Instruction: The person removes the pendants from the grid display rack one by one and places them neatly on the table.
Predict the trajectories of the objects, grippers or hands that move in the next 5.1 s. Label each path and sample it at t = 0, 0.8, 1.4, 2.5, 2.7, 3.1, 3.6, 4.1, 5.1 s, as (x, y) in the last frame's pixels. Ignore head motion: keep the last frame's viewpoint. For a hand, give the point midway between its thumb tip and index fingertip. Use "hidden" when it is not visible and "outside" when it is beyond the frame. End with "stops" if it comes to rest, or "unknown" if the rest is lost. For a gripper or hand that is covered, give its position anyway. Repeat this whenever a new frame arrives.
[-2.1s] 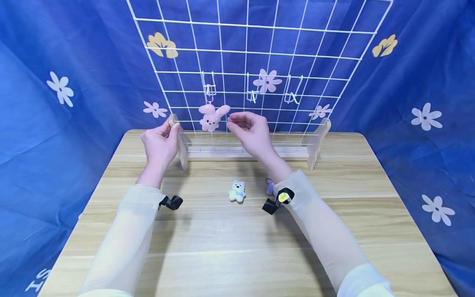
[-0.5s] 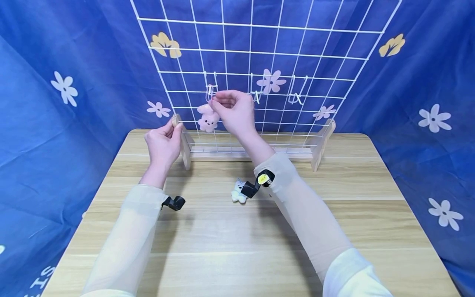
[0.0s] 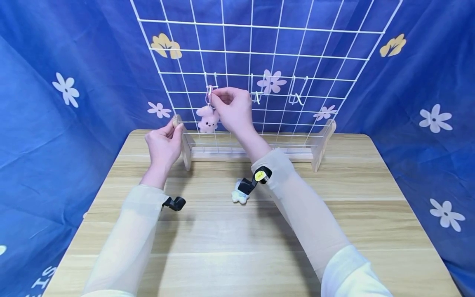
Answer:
pink plush bunny pendant: (209, 120) (215, 121) (214, 126) (210, 157) (211, 161) (213, 170) (214, 179) (213, 189) (210, 205)
right hand: (197, 94) (200, 90) (199, 94) (194, 131) (195, 138) (197, 149) (199, 161) (197, 172) (193, 188)

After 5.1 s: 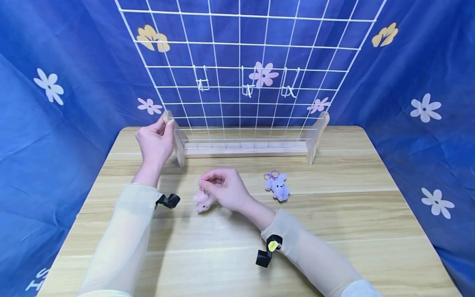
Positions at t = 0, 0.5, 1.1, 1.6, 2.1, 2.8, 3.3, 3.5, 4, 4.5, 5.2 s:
right hand: (186, 185) (186, 182) (186, 175) (186, 172) (186, 170) (182, 171) (181, 170) (181, 170) (184, 169) (185, 166) (201, 162)

